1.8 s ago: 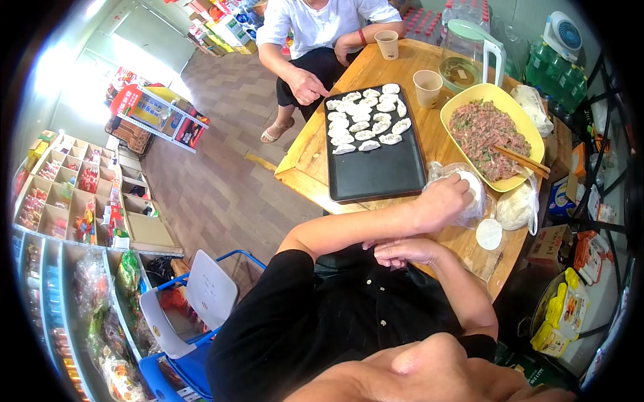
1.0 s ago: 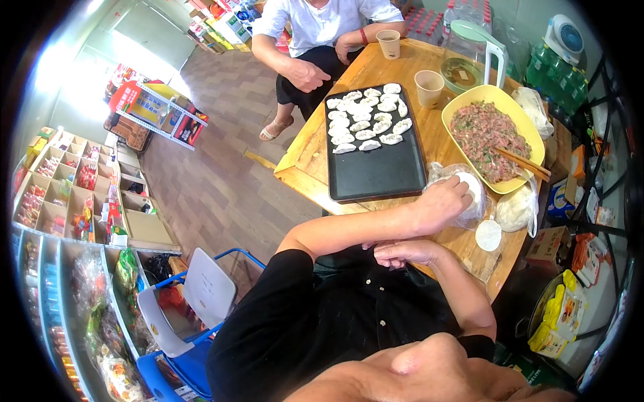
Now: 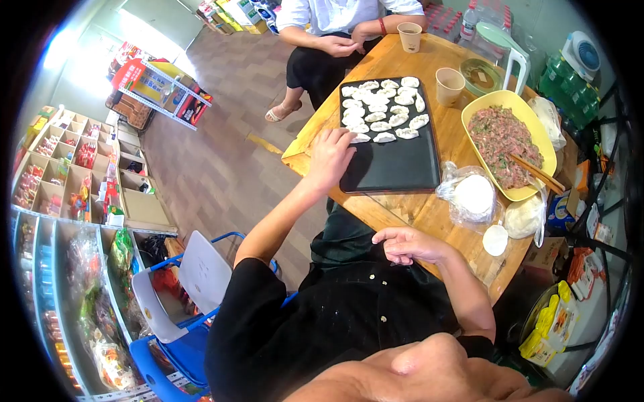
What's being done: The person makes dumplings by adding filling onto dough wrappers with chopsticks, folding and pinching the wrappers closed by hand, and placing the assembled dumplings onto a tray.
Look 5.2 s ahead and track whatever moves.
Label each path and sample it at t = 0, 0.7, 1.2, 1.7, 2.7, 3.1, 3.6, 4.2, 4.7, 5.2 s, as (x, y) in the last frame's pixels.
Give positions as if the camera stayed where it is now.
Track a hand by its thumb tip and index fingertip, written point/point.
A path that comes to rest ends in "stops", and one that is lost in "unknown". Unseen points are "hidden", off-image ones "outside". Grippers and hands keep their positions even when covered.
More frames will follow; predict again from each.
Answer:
left hand: (353, 149)/(356, 138) (365, 142)/(364, 130) (381, 140)/(382, 134) (398, 110)/(399, 103) (403, 115)/(398, 108) (400, 104)/(395, 100) (403, 108)/(400, 102) (402, 113)/(398, 113) (416, 121)/(411, 117) (418, 118)/(415, 114)

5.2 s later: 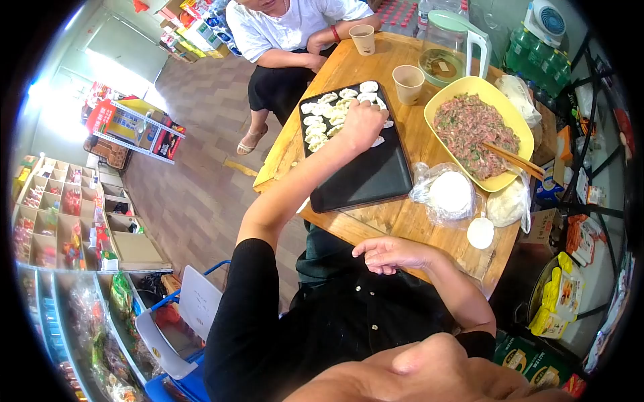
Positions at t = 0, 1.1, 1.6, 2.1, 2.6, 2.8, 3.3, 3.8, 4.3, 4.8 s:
left hand: (381, 124)/(377, 120) (375, 139)/(377, 128) (446, 209)/(450, 200) (448, 214)/(452, 204) (448, 216)/(453, 205) (445, 216)/(451, 206) (451, 209)/(450, 198) (453, 205)/(457, 189) (449, 195)/(461, 175) (446, 189)/(459, 175)
right hand: (367, 262)/(356, 258) (366, 262)/(354, 258) (363, 298)/(346, 291) (363, 290)/(347, 288) (452, 335)/(433, 317) (455, 357)/(440, 336) (484, 268)/(464, 247) (476, 232)/(458, 226) (476, 200)/(468, 199) unknown

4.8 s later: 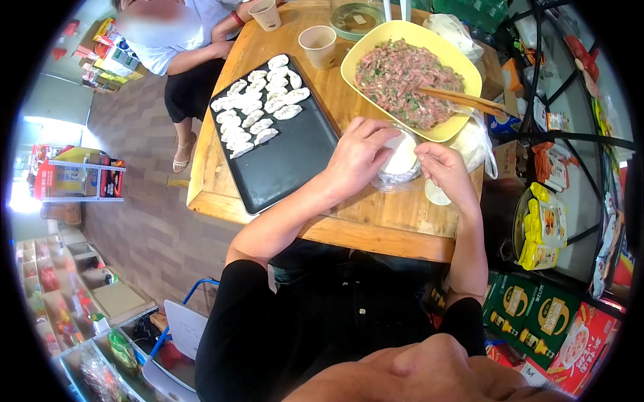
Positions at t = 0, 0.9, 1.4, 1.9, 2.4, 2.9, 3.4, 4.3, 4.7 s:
round white dumpling wrapper: (401, 155) (406, 156) (411, 169) (422, 153) (407, 162) (409, 164) (408, 166) (403, 174) (404, 175)
left hand: (386, 151)/(398, 131) (394, 146)/(399, 140) (401, 169)/(408, 161) (407, 184)/(408, 179) (405, 172)/(402, 165) (407, 180)/(401, 170) (407, 179)/(401, 171) stops

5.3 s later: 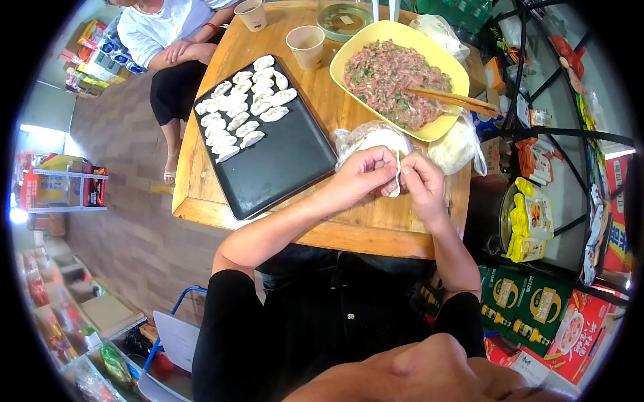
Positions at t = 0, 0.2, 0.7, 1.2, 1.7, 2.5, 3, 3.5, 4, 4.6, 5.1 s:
round white dumpling wrapper: (397, 174) (398, 173) (400, 174) (399, 177) (402, 168) (389, 146) (402, 164) stops
left hand: (397, 168)/(395, 174) (397, 169)/(395, 177) (399, 171)/(396, 177) (402, 182)/(394, 181) (398, 172)/(394, 159) (388, 162)/(392, 147) (395, 172)/(403, 154) (396, 174)/(399, 166) (397, 174)/(396, 170) (395, 171)/(396, 168) (395, 171)/(396, 165)
right hand: (403, 167)/(401, 174) (402, 169)/(401, 176) (404, 174)/(404, 180) (404, 174)/(406, 182) (421, 169)/(417, 172) (405, 174)/(398, 174) (409, 166)/(401, 172) (404, 170)/(401, 173) (402, 170)/(400, 175) (399, 175)/(396, 173) (398, 176)/(396, 173)

